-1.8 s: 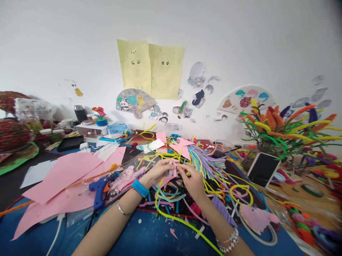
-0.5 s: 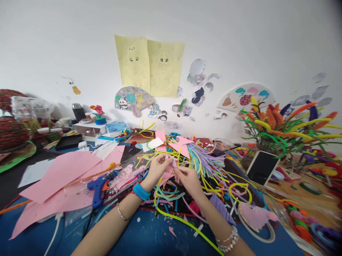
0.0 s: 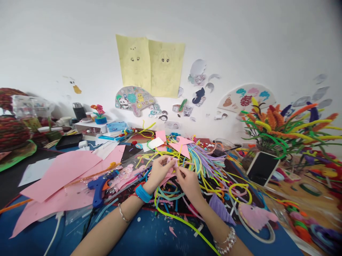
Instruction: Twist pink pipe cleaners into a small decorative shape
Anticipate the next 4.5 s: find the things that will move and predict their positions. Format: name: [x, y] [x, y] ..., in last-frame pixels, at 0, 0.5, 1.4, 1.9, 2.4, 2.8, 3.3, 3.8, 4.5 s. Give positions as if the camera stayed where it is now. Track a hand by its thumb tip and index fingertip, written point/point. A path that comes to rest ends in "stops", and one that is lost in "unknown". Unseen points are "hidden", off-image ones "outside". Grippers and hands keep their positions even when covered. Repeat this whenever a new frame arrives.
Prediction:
pale pink zigzag pipe cleaner: [174, 164] [173, 163] [172, 167] [174, 169] [175, 170] [179, 167] stops
left hand: [177, 160]/[176, 161] [177, 160]/[173, 166] [177, 170]/[172, 173] [178, 174]/[174, 175] [180, 174]/[179, 180] [181, 171]/[180, 174] [178, 163]/[179, 165] [178, 164]/[176, 171] [175, 160]/[175, 162]

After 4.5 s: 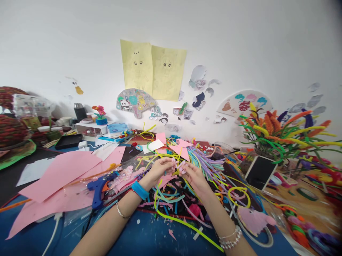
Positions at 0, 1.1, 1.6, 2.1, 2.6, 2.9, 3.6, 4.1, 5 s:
pale pink zigzag pipe cleaner: [181, 169] [182, 165] [182, 166] [182, 167] [180, 167] [179, 168] [176, 166] [172, 165] [173, 166]
left hand: [176, 162]/[175, 164] [177, 164]/[173, 165] [180, 168]/[176, 168] [178, 168]/[175, 174] [177, 164]/[176, 170] [179, 168]/[178, 171] [178, 165]/[176, 168] [174, 161]/[173, 166] [175, 161]/[174, 165]
right hand: [183, 165]/[182, 167] [184, 166]/[184, 164] [183, 166]/[184, 162] [181, 169]/[179, 165] [182, 167]/[180, 167] [181, 167]/[180, 167] [179, 170]/[177, 171] [174, 176]/[169, 171] [174, 175]/[169, 171]

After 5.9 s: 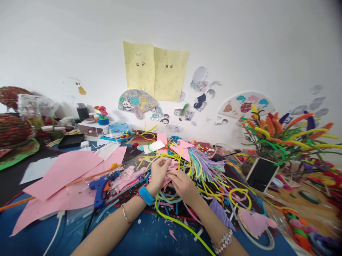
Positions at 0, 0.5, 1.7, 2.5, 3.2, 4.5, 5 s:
pale pink zigzag pipe cleaner: [171, 167] [172, 169] [175, 167] [183, 170] [181, 169] [180, 166] [176, 167]
left hand: [172, 159]/[171, 162] [171, 158]/[169, 161] [176, 160]/[176, 164] [179, 172]/[180, 174] [180, 170]/[179, 172] [178, 165]/[177, 169] [178, 163]/[178, 166]
right hand: [173, 179]/[166, 174] [175, 177]/[169, 176] [177, 173]/[174, 171] [185, 165]/[183, 166] [184, 166]/[183, 165] [183, 168]/[182, 162] [178, 171]/[179, 171]

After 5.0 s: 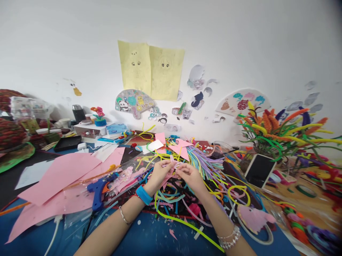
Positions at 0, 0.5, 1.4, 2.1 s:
pale pink zigzag pipe cleaner: [175, 166] [174, 167] [181, 162] [183, 168]
left hand: [176, 162]/[176, 165] [173, 159]/[173, 163] [175, 161]/[172, 157] [177, 163]/[178, 165]
right hand: [176, 171]/[178, 170] [176, 174]/[171, 176] [185, 166]/[187, 167] [186, 162]/[185, 163]

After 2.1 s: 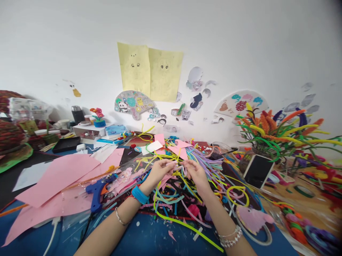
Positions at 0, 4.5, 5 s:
pale pink zigzag pipe cleaner: [182, 169] outside [224, 244]
right hand: [185, 163]/[184, 163] [228, 255]/outside [233, 232]/[227, 232]

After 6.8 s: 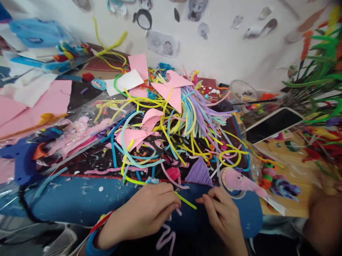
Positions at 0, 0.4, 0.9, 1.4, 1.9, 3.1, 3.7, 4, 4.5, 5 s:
pale pink zigzag pipe cleaner: [168, 232] [171, 230] [188, 240] [198, 212] [204, 224] [211, 223] [217, 210] [218, 211] [215, 206] [215, 205]
left hand: [176, 205]/[179, 209] [169, 201]/[181, 197] [180, 213]/[194, 216] [203, 203]/[209, 197] [202, 209]/[201, 196] [186, 208]/[202, 201] [191, 217]/[200, 206] [190, 217]/[202, 209] [190, 218]/[203, 209] [191, 218]/[206, 211]
right hand: [205, 199]/[196, 201] [210, 198]/[202, 197] [213, 203]/[203, 200] [206, 206]/[204, 209] [205, 199]/[203, 197] [199, 210]/[198, 211] [209, 204]/[207, 208] [209, 208]/[209, 208] [211, 205]/[207, 200] [209, 203]/[205, 197]

